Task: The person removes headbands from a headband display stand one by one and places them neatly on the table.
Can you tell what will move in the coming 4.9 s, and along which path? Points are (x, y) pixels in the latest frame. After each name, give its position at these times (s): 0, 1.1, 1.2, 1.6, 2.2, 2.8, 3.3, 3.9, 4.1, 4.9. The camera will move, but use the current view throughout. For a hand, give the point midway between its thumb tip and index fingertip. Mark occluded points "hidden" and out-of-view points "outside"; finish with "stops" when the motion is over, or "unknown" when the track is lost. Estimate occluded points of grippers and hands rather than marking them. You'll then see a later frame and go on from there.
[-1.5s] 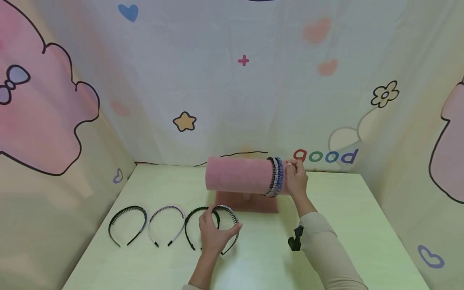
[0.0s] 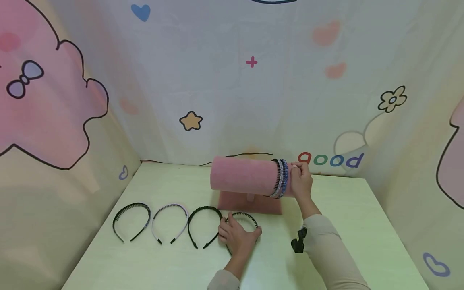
left hand: (247, 214) (246, 211) (246, 211) (249, 210) (261, 188) (272, 172) (278, 164) (283, 165) (283, 165) (280, 171)

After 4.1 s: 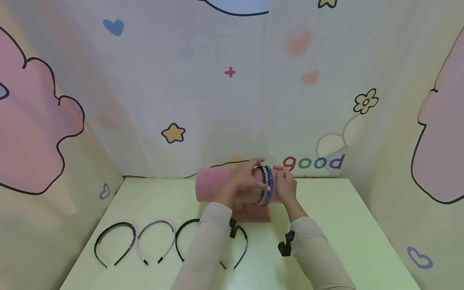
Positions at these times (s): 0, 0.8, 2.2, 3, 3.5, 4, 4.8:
black toothed headband with white beads: (265, 183) (264, 183) (237, 183) (227, 182) (221, 182) (216, 182) (211, 182)
left hand: (268, 170) (265, 177) (241, 177) (231, 176) (226, 178) (223, 178) (218, 178)

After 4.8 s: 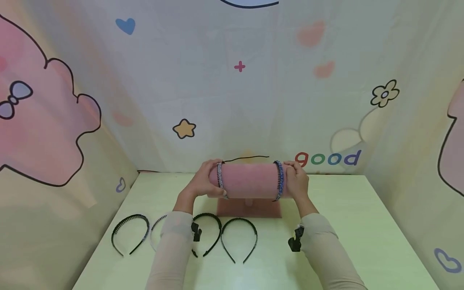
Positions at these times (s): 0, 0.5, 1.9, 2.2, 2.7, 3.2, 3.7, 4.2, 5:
black toothed headband with white beads: (220, 178) (216, 177) (204, 179) (202, 184) (202, 199) (201, 220) (184, 230) (167, 234) (140, 239)
left hand: (227, 174) (222, 173) (213, 177) (210, 181) (208, 194) (207, 214) (191, 227) (175, 232) (147, 243)

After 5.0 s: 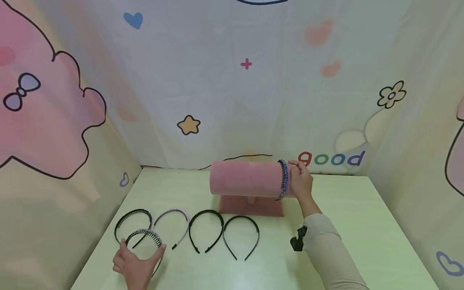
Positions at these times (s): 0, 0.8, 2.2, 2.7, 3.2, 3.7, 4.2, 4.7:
black toothed headband with white beads: (146, 232) (124, 244) stops
left hand: (152, 236) (131, 249) (132, 247) (131, 244) (133, 232) (144, 227) (158, 220) (181, 209)

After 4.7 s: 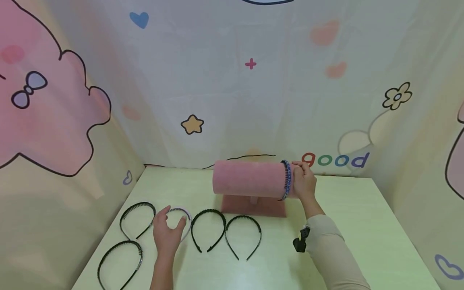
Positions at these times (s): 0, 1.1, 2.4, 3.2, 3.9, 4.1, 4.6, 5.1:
black toothed headband with blue beads: (288, 179) (288, 179) (288, 179) (288, 179) (288, 179) (289, 179) (284, 178) (273, 178)
left hand: (183, 208) (221, 185) (261, 169) (283, 168) (288, 172) (288, 172) (284, 172) (275, 173)

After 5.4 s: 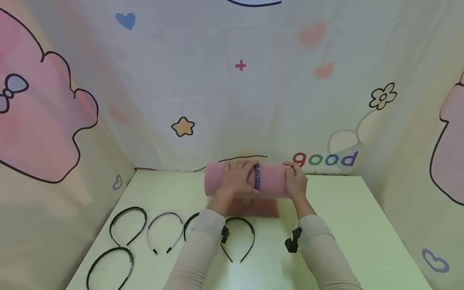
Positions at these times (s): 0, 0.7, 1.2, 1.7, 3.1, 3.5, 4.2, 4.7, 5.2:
black toothed headband with blue beads: (257, 179) (238, 179) (228, 178) (222, 178) (219, 177) (214, 177) (209, 178) (205, 181) (203, 190)
left hand: (260, 174) (242, 175) (233, 176) (228, 176) (226, 174) (222, 174) (216, 173) (212, 177) (212, 184)

